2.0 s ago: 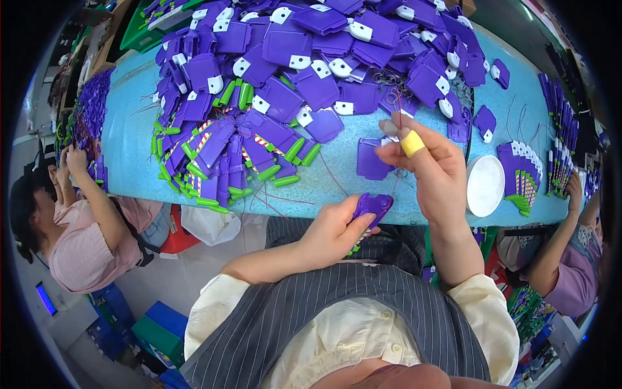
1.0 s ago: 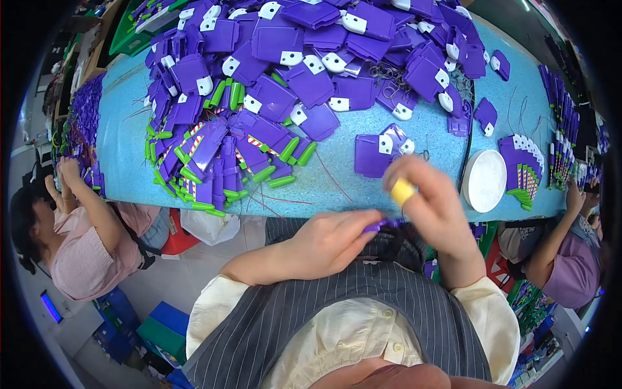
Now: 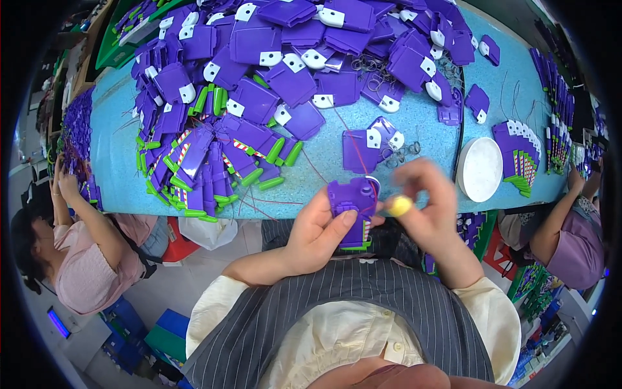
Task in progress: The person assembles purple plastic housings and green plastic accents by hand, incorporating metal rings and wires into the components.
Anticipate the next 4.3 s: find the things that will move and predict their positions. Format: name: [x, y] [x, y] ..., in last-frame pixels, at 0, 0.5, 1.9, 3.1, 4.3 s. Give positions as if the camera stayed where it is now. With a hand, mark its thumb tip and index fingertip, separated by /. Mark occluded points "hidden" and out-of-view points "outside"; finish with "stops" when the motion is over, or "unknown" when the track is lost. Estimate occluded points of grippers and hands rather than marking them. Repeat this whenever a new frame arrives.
purple wing with green tip and red wire: [355, 226] [349, 203] [360, 200] [365, 200] [349, 198]
purple housing base with white corner: [352, 195] [347, 150] [358, 154] [366, 180] [358, 143]
metal ring spring: hidden hidden [400, 178] [401, 182] [386, 172]
left hand: [352, 213]/[360, 184] [344, 160]/[358, 141] [356, 173]/[369, 142] [363, 201]/[371, 173] [343, 152]/[366, 148]
right hand: [385, 200]/[395, 175] [397, 185]/[396, 171] [414, 192]/[406, 176] [409, 189]/[407, 182] [405, 181]/[404, 155]

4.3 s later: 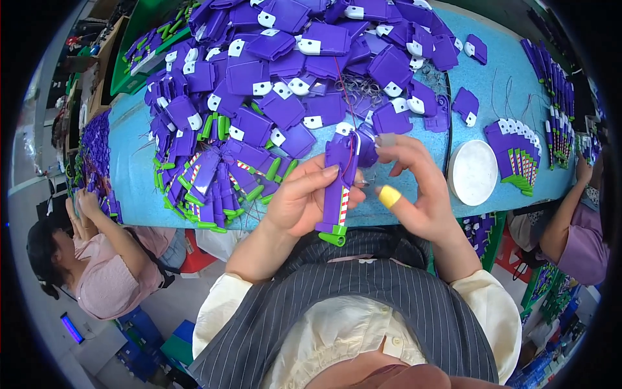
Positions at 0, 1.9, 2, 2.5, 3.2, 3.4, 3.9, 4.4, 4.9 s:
purple wing with green tip and red wire: [336, 207] [370, 255] [365, 234] [355, 230] [348, 254] [357, 265] [361, 263] [369, 254] [385, 231]
purple housing base with white corner: [341, 158] [376, 219] [355, 194] [337, 195] [339, 219] [352, 223] [360, 222] [364, 227] [360, 209]
purple cover with white corner: [352, 139] [352, 139] [352, 139] [352, 139] [376, 195] [365, 234] [368, 225] [368, 234] [368, 214]
metal ring spring: [367, 182] [394, 211] [369, 183] [348, 183] [350, 205] hidden hidden hidden hidden
left hand: [328, 166]/[350, 161] [369, 238]/[389, 217] [358, 216]/[369, 186] [340, 215]/[345, 184] [341, 245]/[347, 209] [355, 251]/[364, 213] [360, 238]/[371, 220] [363, 245]/[369, 230] [363, 218]/[364, 208]
right hand: [386, 189]/[383, 165] [428, 221]/[419, 196] [378, 257]/[377, 207] [358, 248]/[351, 199] [383, 192]/[392, 167] [379, 235]/[378, 214] [375, 226]/[380, 203] [377, 238]/[392, 227] [378, 242]/[383, 231]

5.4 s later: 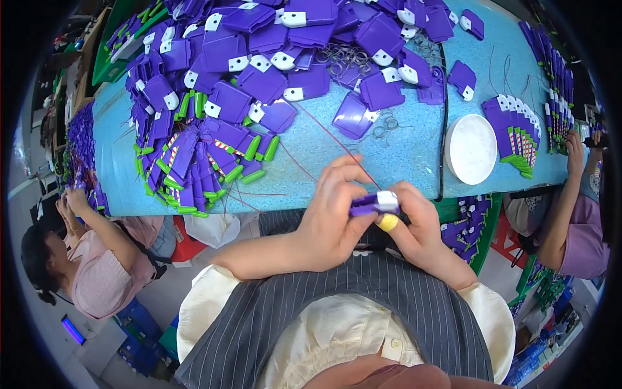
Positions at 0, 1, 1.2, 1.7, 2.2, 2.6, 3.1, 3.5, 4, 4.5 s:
purple wing with green tip and red wire: [381, 212] [504, 140] stops
purple cover with white corner: [375, 206] [495, 109] stops
purple housing base with white corner: [308, 83] [379, 100] [359, 168] [226, 170] [260, 159] [280, 155] [308, 181] [300, 184] [316, 203] [300, 178]
purple cover with white corner: hidden [379, 96] [368, 165] [329, 126] [341, 115] stops
purple wing with green tip and red wire: hidden hidden hidden hidden [286, 134] [310, 191] [311, 220] [311, 215] [321, 208] [310, 219]
left hand: [371, 215]/[367, 194] [378, 126]/[367, 89] [348, 192]/[358, 158] [221, 171]/[232, 155] [249, 160]/[268, 151] [269, 159]/[289, 139] [318, 190]/[332, 182] [306, 202]/[315, 177] [327, 210]/[326, 183] [306, 194]/[318, 168]
right hand: [377, 218]/[381, 204] [440, 154]/[474, 113] [364, 193]/[372, 131] [316, 156]/[311, 90] [319, 179]/[314, 151] [336, 225]/[322, 197] [325, 152]/[319, 136] [335, 180]/[333, 166] [333, 179]/[334, 165] [332, 194]/[326, 173]

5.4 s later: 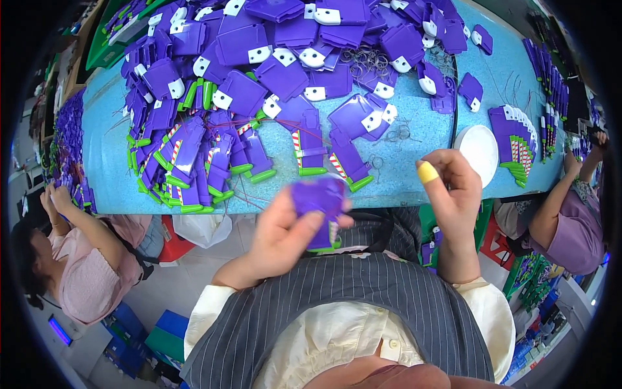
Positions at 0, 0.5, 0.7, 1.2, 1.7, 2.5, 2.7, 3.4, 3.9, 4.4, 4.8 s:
purple housing base with white corner: [319, 196] [326, 184] [334, 173] [382, 185] [386, 198] [380, 185] [382, 182] [394, 225] [336, 167] [342, 194] [361, 198]
purple cover with white corner: [355, 117] [355, 117] [355, 117] [355, 117] [355, 117] [355, 117] [355, 117] [355, 117] [355, 117] [356, 115] [411, 170]
purple wing with green tip and red wire: [323, 230] [340, 225] [344, 211] [380, 226] [375, 239] [374, 231] [379, 224] [372, 261] [347, 208] [346, 240] [356, 242]
metal ring spring: [377, 162] [457, 173] [485, 178] [461, 184] [406, 200] [444, 188] [403, 180] [413, 227] [351, 154] [356, 183] [373, 186]
left hand: [318, 214]/[328, 185] [329, 203]/[336, 176] [336, 192]/[342, 169] [376, 207]/[386, 176] [378, 218]/[394, 192] [375, 209]/[387, 180] [380, 206]/[389, 172] [381, 252]/[401, 228] [341, 196]/[345, 158] [346, 220]/[349, 182] [360, 228]/[368, 190]
right hand: [420, 170]/[420, 164] [383, 166]/[393, 172] [487, 195]/[487, 189] [464, 195]/[465, 191] [423, 207]/[419, 199] [444, 185]/[444, 182] [418, 180]/[414, 177] [424, 215]/[410, 206] [344, 221]/[347, 170] [372, 122]/[381, 102] [422, 172]/[427, 156]

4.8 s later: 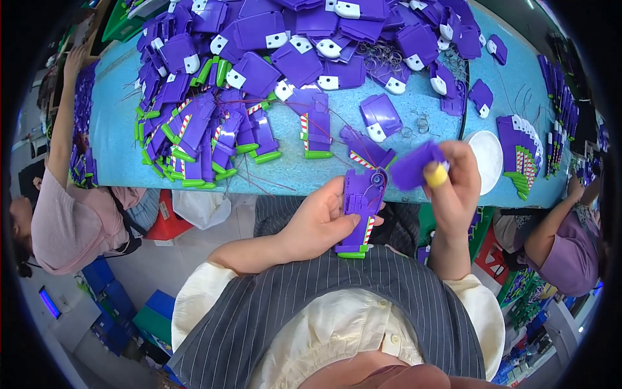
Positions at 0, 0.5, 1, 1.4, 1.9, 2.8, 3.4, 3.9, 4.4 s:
purple housing base with white corner: [363, 190] [364, 193] [381, 197] [365, 179] [363, 175] hidden hidden hidden hidden
purple cover with white corner: [416, 166] [370, 197] [383, 208] [371, 184] [369, 180] [515, 133] [507, 124] stops
purple wing with green tip and red wire: [355, 231] [356, 235] [371, 236] [386, 211] [388, 205] [518, 161] [510, 154] stops
purple housing base with white corner: hidden hidden hidden hidden hidden [390, 85] [382, 189] [390, 200] [308, 138]
purple cover with white corner: hidden hidden hidden hidden hidden [408, 83] [390, 189] [398, 201] [426, 158]
left hand: [360, 219]/[371, 183] [363, 225]/[376, 192] [376, 221]/[382, 204] [362, 189]/[367, 168] [365, 187]/[367, 167] [371, 103]/[365, 91] [362, 203]/[386, 173] [373, 224]/[399, 191] [304, 135]/[319, 130]
right hand: [427, 169]/[433, 154] [381, 197]/[374, 173] [396, 207]/[406, 200] [395, 204]/[408, 187] [385, 202]/[385, 195] [507, 149]/[526, 141] [372, 214]/[400, 162] [379, 224]/[406, 178] [382, 193]/[397, 150]

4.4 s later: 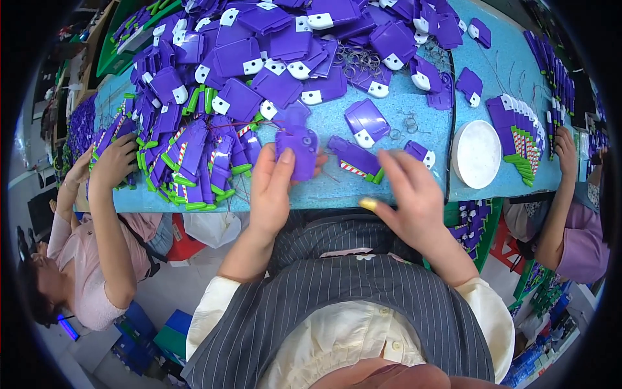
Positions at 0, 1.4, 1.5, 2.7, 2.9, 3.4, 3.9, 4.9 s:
purple wing with green tip and red wire: [357, 159] [356, 217] [356, 217] [361, 212] [353, 205] [340, 202] [362, 215] [363, 239]
purple housing base with white corner: [296, 153] [356, 182] [356, 183] [351, 172] [341, 171] [324, 164] [366, 178] [364, 194]
metal ring spring: hidden [393, 133] [393, 133] [393, 133] [393, 133] [474, 147] [483, 162] [379, 185]
left hand: [291, 150]/[307, 143] [356, 198]/[364, 173] [357, 199]/[365, 177] [356, 196]/[356, 168] [342, 193]/[348, 162] [328, 187]/[336, 157] [362, 199]/[372, 168] [359, 214]/[377, 187]
right hand: [378, 198]/[386, 153] [383, 194]/[388, 174] [383, 194]/[389, 174] [363, 191]/[361, 169] [363, 183]/[362, 164] [482, 162]/[483, 158] [488, 170]/[495, 165] [422, 178]/[435, 157]

